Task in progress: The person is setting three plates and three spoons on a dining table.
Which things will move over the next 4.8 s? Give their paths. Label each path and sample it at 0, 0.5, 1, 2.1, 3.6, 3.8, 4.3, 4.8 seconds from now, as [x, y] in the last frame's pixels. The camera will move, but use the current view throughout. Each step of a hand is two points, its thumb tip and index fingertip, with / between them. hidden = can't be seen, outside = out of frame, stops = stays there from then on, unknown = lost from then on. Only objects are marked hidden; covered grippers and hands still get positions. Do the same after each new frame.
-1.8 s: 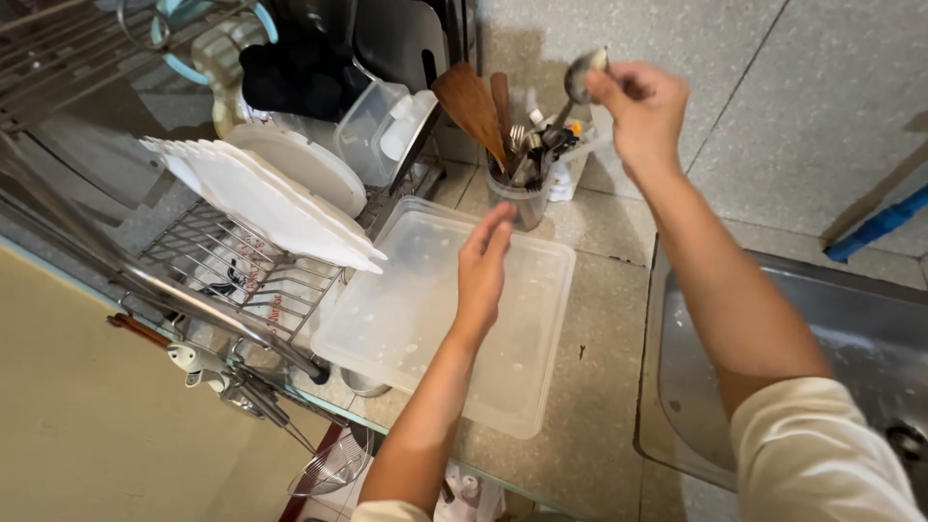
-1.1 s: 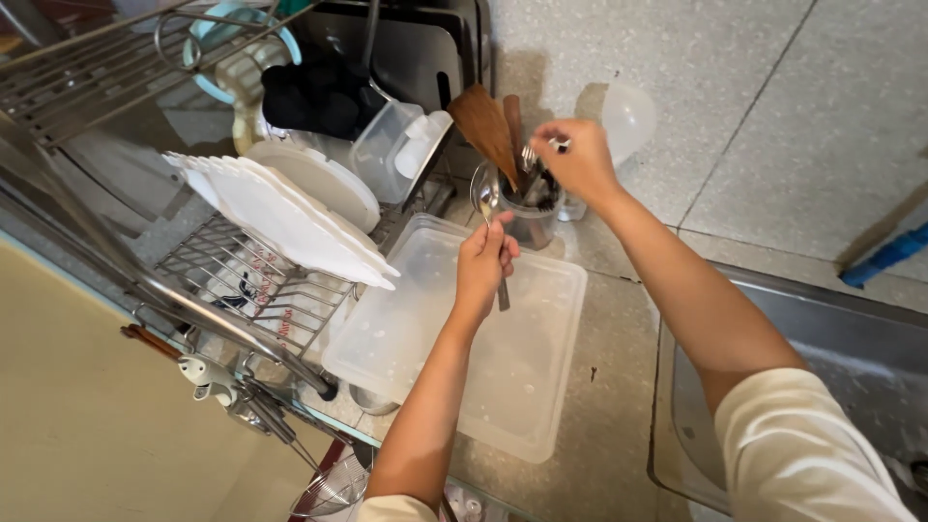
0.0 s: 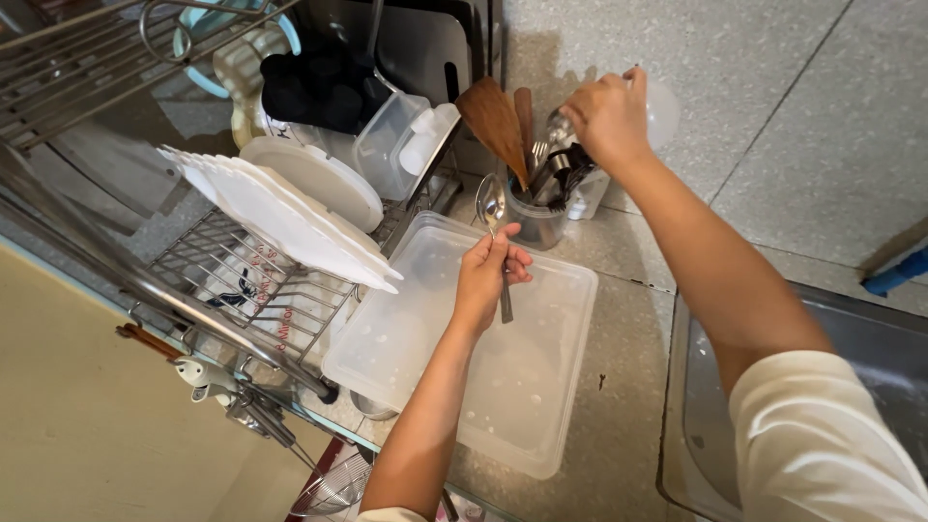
metal spoon: [497, 244] [501, 244] [497, 248] [491, 246] [474, 226] [471, 224] [474, 227] [440, 205]
metal spoon: hidden hidden hidden hidden [490, 225] [486, 226] [490, 226] [450, 202]
metal spoon: hidden hidden hidden hidden hidden hidden [540, 143] [516, 175]
left hand: [501, 234]/[519, 227] [506, 234]/[523, 229] [501, 238]/[518, 232] [493, 236]/[510, 230] [485, 214]/[502, 212] [482, 219]/[499, 214] [490, 225]/[502, 223] [453, 205]/[466, 203]
right hand: [565, 108]/[575, 114] [576, 113]/[585, 117] [557, 155]/[558, 146] [550, 159]/[553, 153] [520, 155]/[535, 134] [525, 161]/[538, 137] [544, 106]/[562, 96] [533, 150]/[532, 157]

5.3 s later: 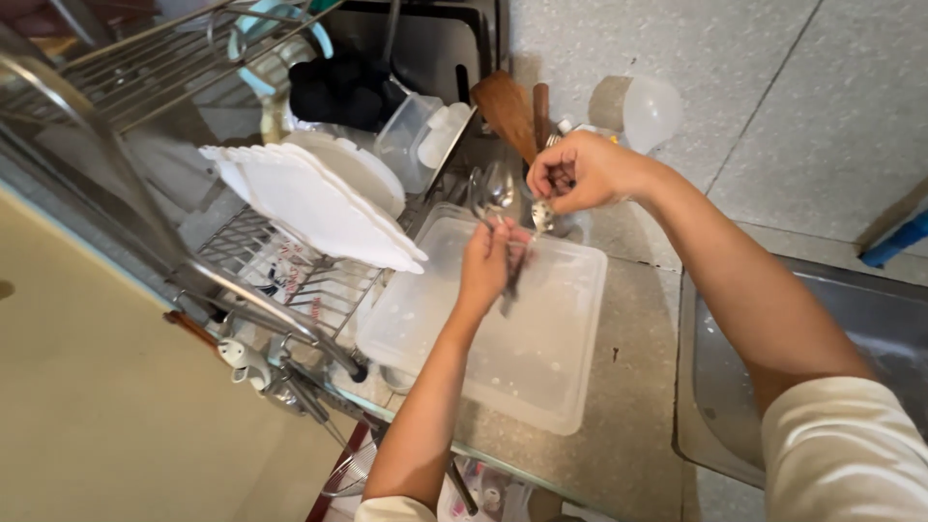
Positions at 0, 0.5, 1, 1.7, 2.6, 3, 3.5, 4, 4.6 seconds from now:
metal spoon: [493, 229] [457, 285] [298, 521] hidden hidden hidden hidden hidden hidden
metal spoon: [503, 226] [469, 277] [308, 497] hidden hidden hidden hidden hidden hidden
metal spoon: [532, 244] [479, 291] [327, 494] hidden hidden hidden hidden hidden hidden
left hand: [503, 226]/[513, 226] [479, 276]/[480, 268] [312, 500]/[319, 481] unknown
right hand: [553, 209]/[549, 199] [477, 243]/[477, 204] [348, 506]/[328, 516] outside unknown

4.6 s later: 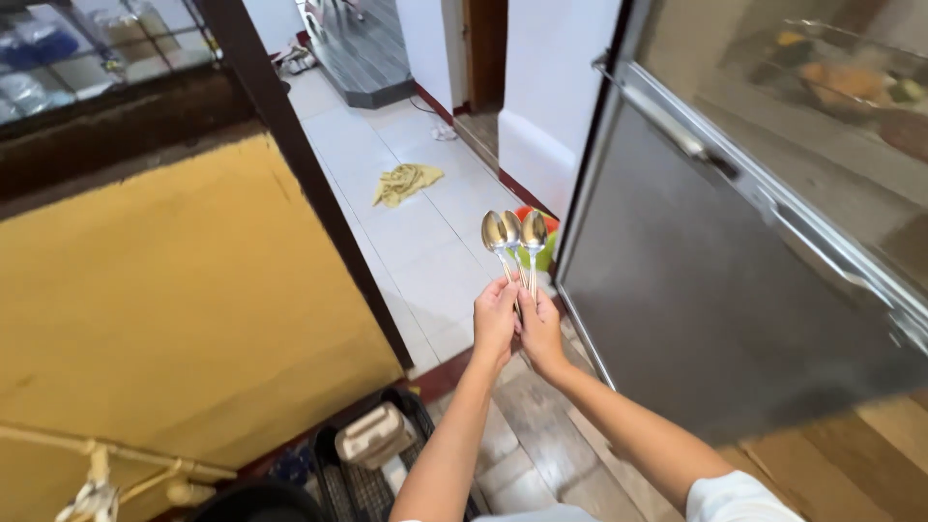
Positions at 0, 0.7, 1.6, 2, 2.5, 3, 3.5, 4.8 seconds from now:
metal spoon: [506, 270] [441, 140] [361, 42] [340, 5] outside outside outside outside
metal spoon: [518, 268] [450, 129] [366, 31] outside outside outside outside outside
metal spoon: [532, 270] [459, 128] [373, 30] outside outside outside outside outside
left hand: [514, 284]/[522, 274] [450, 142]/[450, 141] [364, 39]/[366, 42] [343, 1]/[344, 3] outside outside outside outside
right hand: [522, 288]/[511, 293] [458, 144]/[455, 152] [371, 40]/[370, 46] outside/[348, 5] outside outside outside outside

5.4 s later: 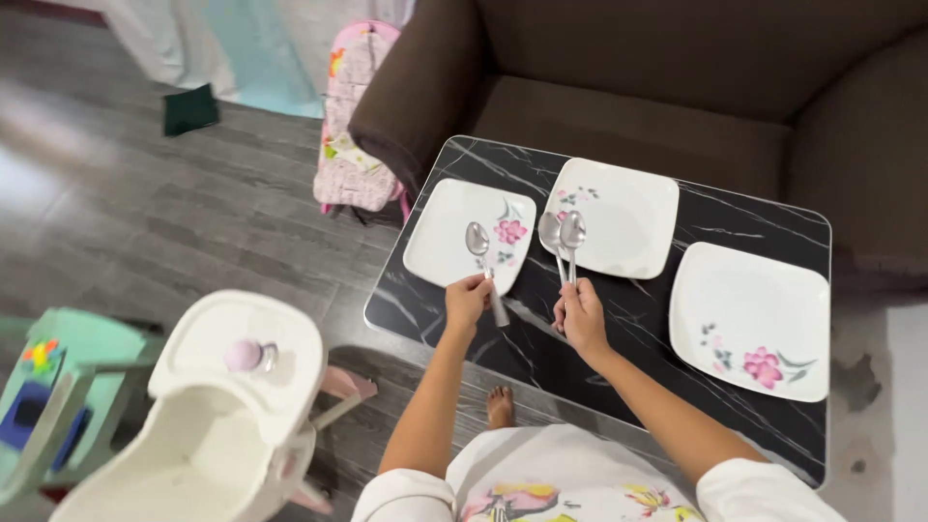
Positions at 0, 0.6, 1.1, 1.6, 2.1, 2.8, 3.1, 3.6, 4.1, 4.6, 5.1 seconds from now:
metal spoon: [487, 273] [454, 229] [454, 231] [450, 222] stops
metal spoon: [561, 271] [543, 242] [544, 239] [561, 238] [576, 238] [630, 198] [641, 202] [642, 204] [646, 189] stops
metal spoon: [571, 270] [554, 242] [557, 241] [572, 241] [593, 243] [670, 273] [670, 267] [667, 264] [699, 267] [735, 293] [749, 291]
left hand: [491, 278]/[494, 277] [455, 230]/[455, 224] [453, 230]/[451, 227] [472, 217]/[470, 196] [581, 243]/[581, 249] [620, 195]/[619, 202] [627, 197]/[637, 201] [639, 205]/[644, 208] [684, 227]/[681, 227] [726, 294]/[732, 296] [742, 293]/[742, 298]
right hand: [565, 285]/[563, 298] [549, 256]/[547, 268] [551, 255]/[548, 266] [565, 255]/[560, 266] [584, 257]/[573, 264] [660, 283]/[646, 288] [659, 278]/[644, 285] [656, 275]/[641, 281] [681, 279]/[670, 277] [685, 292]/[693, 291] [701, 323]/[704, 320]

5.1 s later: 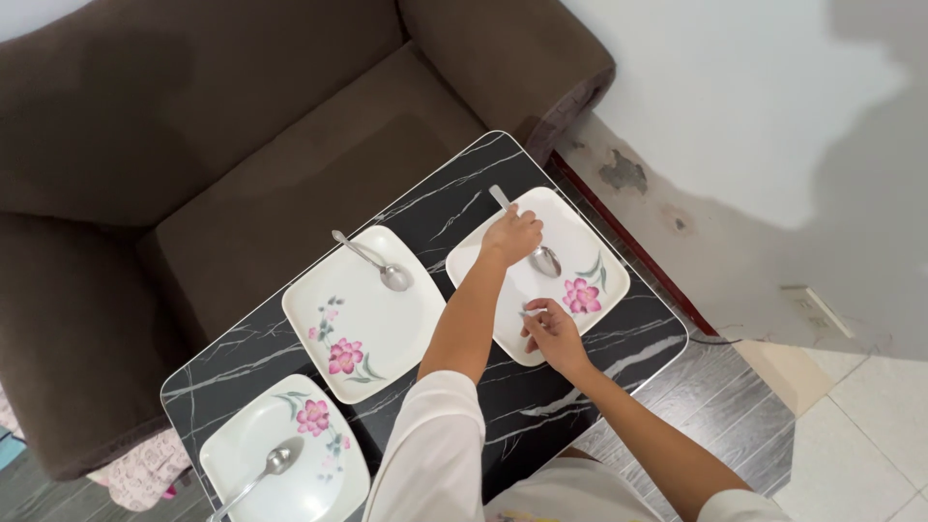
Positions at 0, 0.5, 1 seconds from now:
left hand: [523, 240]/[527, 241] [520, 247]/[529, 247] [507, 248]/[513, 219]
right hand: [525, 318]/[525, 309] [516, 320]/[513, 314] [547, 291]/[544, 278]

